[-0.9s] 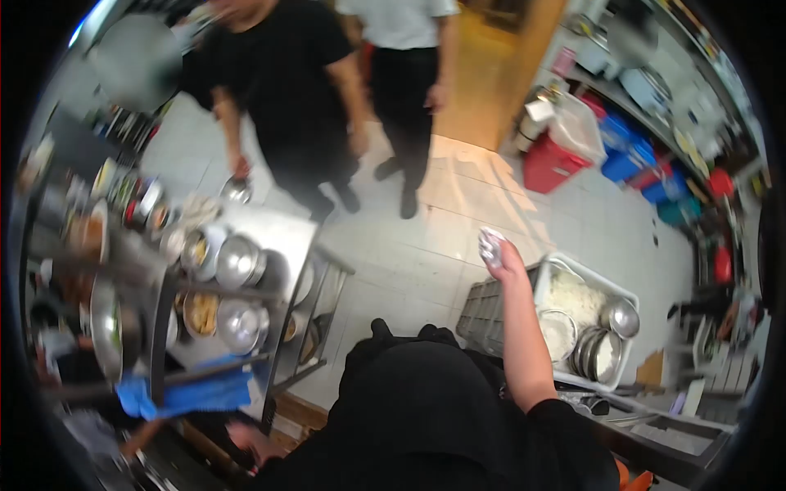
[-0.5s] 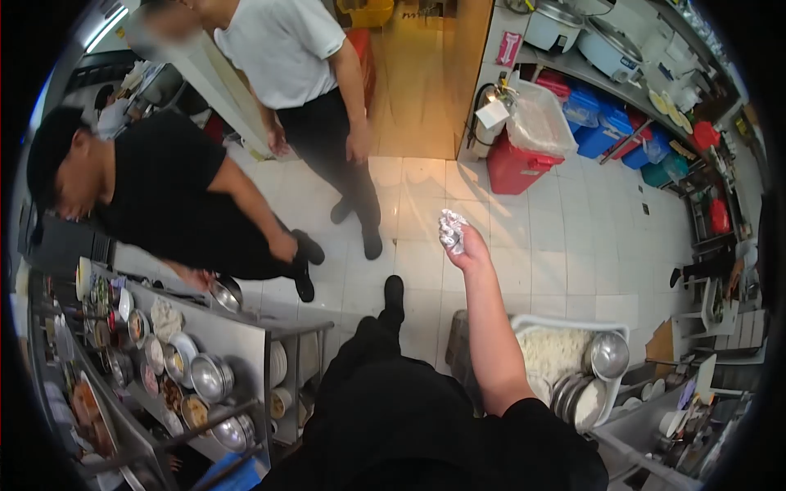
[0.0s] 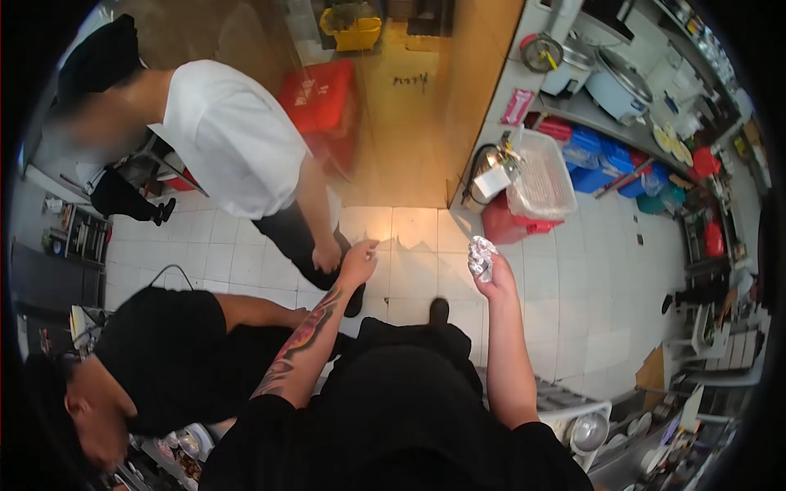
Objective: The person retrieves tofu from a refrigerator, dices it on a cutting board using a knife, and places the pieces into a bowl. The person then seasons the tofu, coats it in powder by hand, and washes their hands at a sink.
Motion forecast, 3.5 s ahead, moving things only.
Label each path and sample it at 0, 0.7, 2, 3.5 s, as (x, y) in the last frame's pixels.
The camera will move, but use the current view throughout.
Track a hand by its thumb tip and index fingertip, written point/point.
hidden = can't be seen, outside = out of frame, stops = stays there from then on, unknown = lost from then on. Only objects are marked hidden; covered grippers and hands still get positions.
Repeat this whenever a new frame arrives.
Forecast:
left hand: (372, 255)/(373, 242) (316, 239)/(310, 238) (181, 241)/(178, 244) (166, 170)/(169, 170)
right hand: (478, 243)/(474, 236) (323, 165)/(316, 166) (155, 165)/(152, 167) (248, 94)/(248, 94)

